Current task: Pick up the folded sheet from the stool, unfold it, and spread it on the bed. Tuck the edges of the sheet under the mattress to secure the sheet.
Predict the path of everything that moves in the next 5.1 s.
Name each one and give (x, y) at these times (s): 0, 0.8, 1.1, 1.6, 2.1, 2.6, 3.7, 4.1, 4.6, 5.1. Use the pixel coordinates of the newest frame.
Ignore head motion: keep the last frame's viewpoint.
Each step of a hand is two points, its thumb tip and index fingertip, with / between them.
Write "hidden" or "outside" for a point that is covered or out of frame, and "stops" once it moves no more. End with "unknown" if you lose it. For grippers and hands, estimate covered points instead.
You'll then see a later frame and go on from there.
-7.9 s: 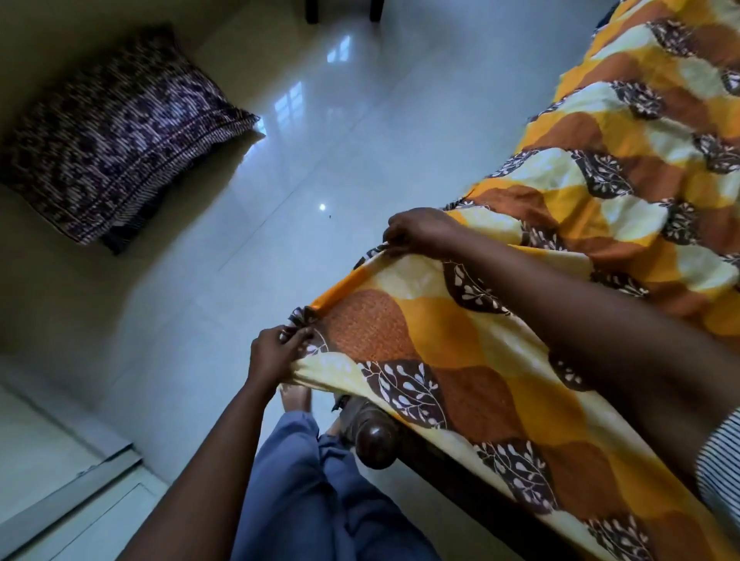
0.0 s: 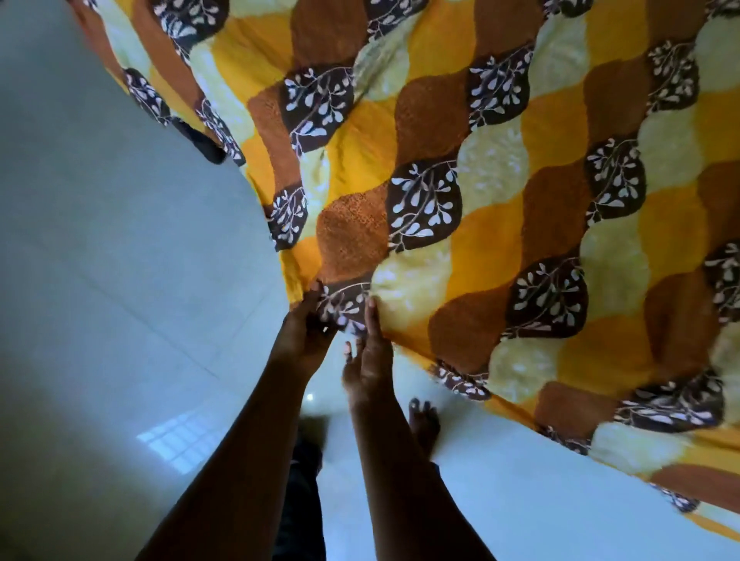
orange and brown patterned bedsheet: hidden (413, 150) (413, 150) (413, 150) outside outside outside outside (214, 16) (238, 17)

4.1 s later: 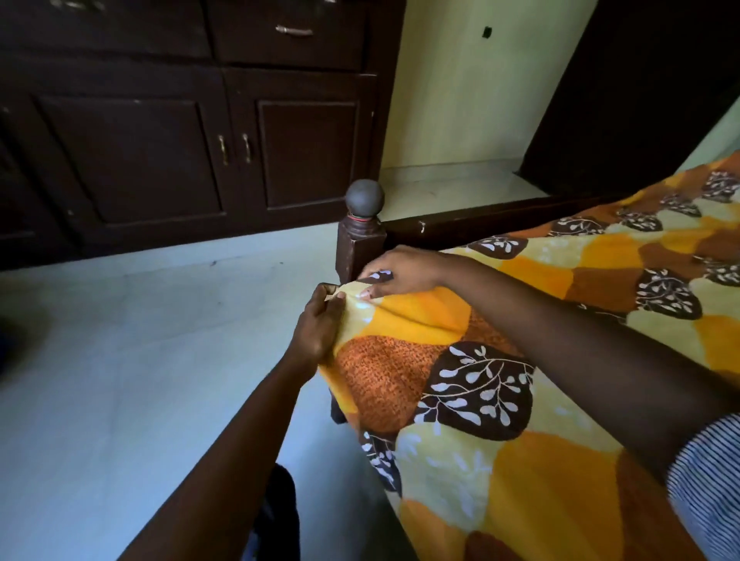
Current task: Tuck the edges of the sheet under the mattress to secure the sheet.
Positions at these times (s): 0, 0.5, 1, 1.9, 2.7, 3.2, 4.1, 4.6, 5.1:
orange and brown patterned bedsheet: (543, 382) (483, 377) (505, 386) (532, 436) (622, 360) (628, 329) (608, 378) (607, 365) (612, 371)
left hand: (341, 291)/(346, 301) (321, 287)/(337, 292) (335, 298)/(353, 311) (340, 320)/(345, 321) (429, 267)/(422, 257) (451, 219)/(455, 223) (528, 328)/(528, 291) (534, 323)/(535, 289) (535, 323)/(535, 290)
right hand: (362, 292)/(359, 284) (341, 292)/(346, 296) (346, 293)/(341, 293) (350, 303)/(361, 305) (475, 272)/(472, 254) (516, 207)/(512, 209) (566, 269)/(567, 268) (594, 273)/(587, 268) (609, 283)/(601, 273)

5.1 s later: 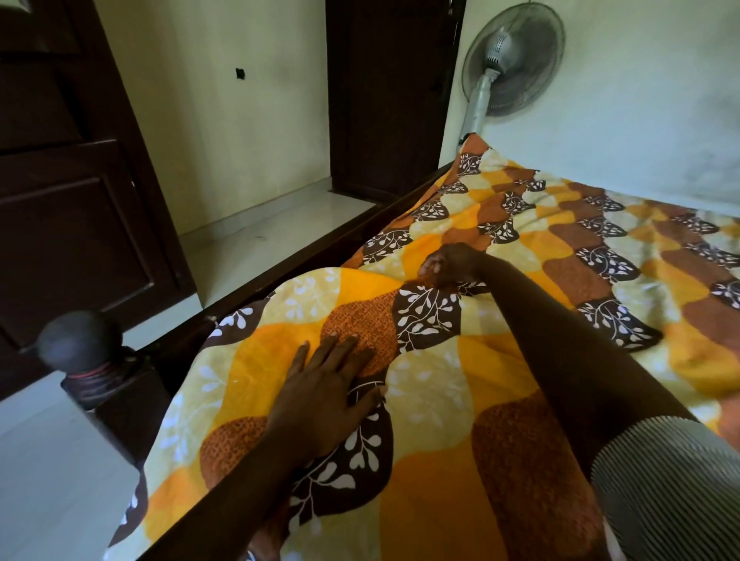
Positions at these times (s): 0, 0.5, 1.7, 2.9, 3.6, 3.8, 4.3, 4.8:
orange and brown patterned bedsheet: (474, 359) (453, 349) (440, 396) (430, 506) (419, 498) (402, 497) (398, 486) (387, 496)
left hand: (383, 389)/(373, 333) (381, 390)/(372, 331) (148, 494)/(162, 491) (180, 476)/(180, 478) (120, 521)/(179, 511) (120, 514)/(187, 505) (147, 503)/(196, 480) (98, 502)/(192, 476)
right hand: (435, 283)/(425, 275) (429, 244)/(418, 250) (150, 471)/(137, 460) outside/(207, 555) outside/(269, 547) outside/(278, 535) outside/(274, 535) outside/(275, 541)

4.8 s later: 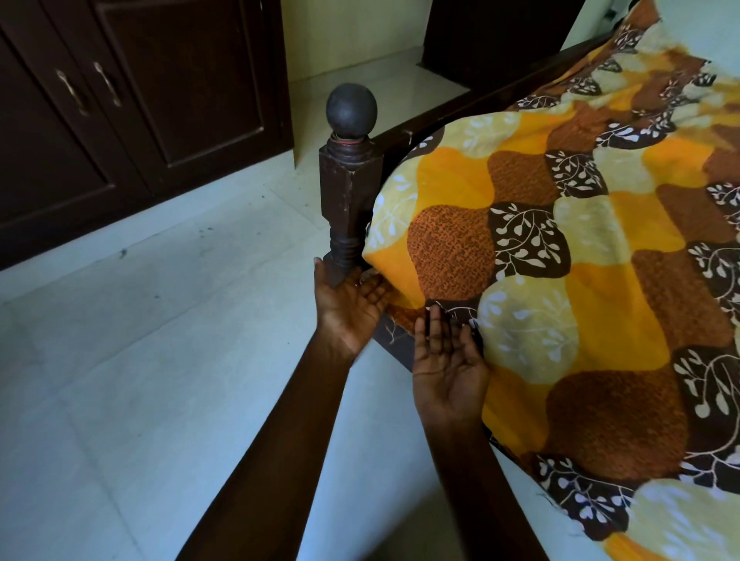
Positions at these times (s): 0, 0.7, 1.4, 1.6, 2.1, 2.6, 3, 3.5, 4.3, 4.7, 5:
orange and brown patterned bedsheet: (572, 278) (587, 292) outside outside outside outside outside outside outside outside outside
left hand: (323, 254)/(375, 259) (353, 272)/(383, 281) (503, 373)/(546, 396) (495, 363)/(565, 394) (482, 355)/(549, 386) (473, 375)/(503, 389) (459, 356)/(518, 362) (516, 403)/(522, 389) (476, 428)/(497, 415) (524, 387)/(560, 404) (515, 380)/(576, 390)
right hand: (466, 334)/(451, 305) (450, 325)/(439, 309) (591, 502)/(569, 484) (602, 509)/(585, 517) (676, 546)/(669, 507) (650, 516)/(635, 487) (666, 491)/(629, 453) (655, 510)/(645, 483) (523, 406)/(515, 369) (689, 526)/(672, 498) (693, 522)/(671, 488)

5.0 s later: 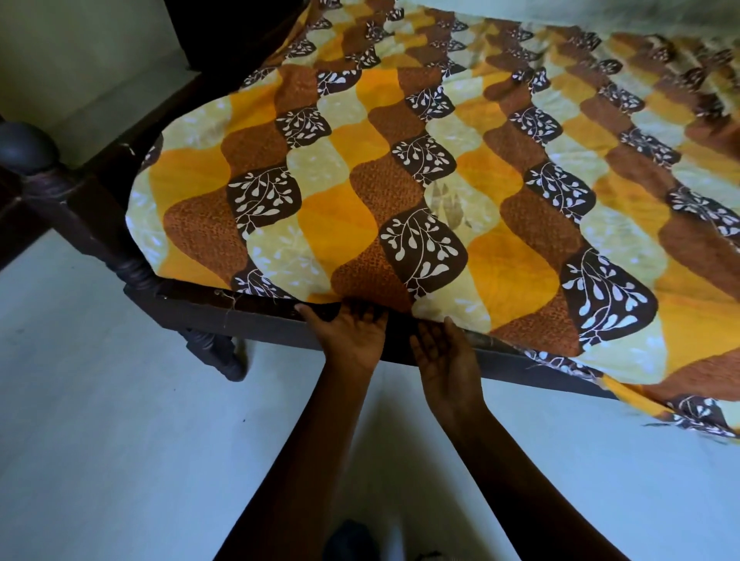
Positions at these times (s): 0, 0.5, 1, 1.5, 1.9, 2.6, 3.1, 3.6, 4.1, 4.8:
orange and brown patterned bedsheet: (462, 191) (467, 193) (467, 193) (704, 270) (692, 272) (673, 243) (691, 257) (709, 271) (706, 259) (697, 255)
left hand: (306, 298)/(362, 282) (382, 330)/(398, 321) (580, 389)/(580, 397) (680, 392)/(639, 382) (659, 392)/(615, 397) (623, 341)/(646, 355) (624, 354)/(642, 348) (638, 349)/(655, 350) (640, 337)/(669, 341) (556, 349)/(570, 347)
right hand: (442, 320)/(433, 308) (495, 364)/(486, 351) (693, 421)/(671, 416) (715, 427)/(707, 416) (734, 407)/(724, 413) (719, 401)/(717, 414) (727, 424)/(713, 430) (738, 419)/(739, 424) outside/(732, 372) (678, 389)/(641, 366)

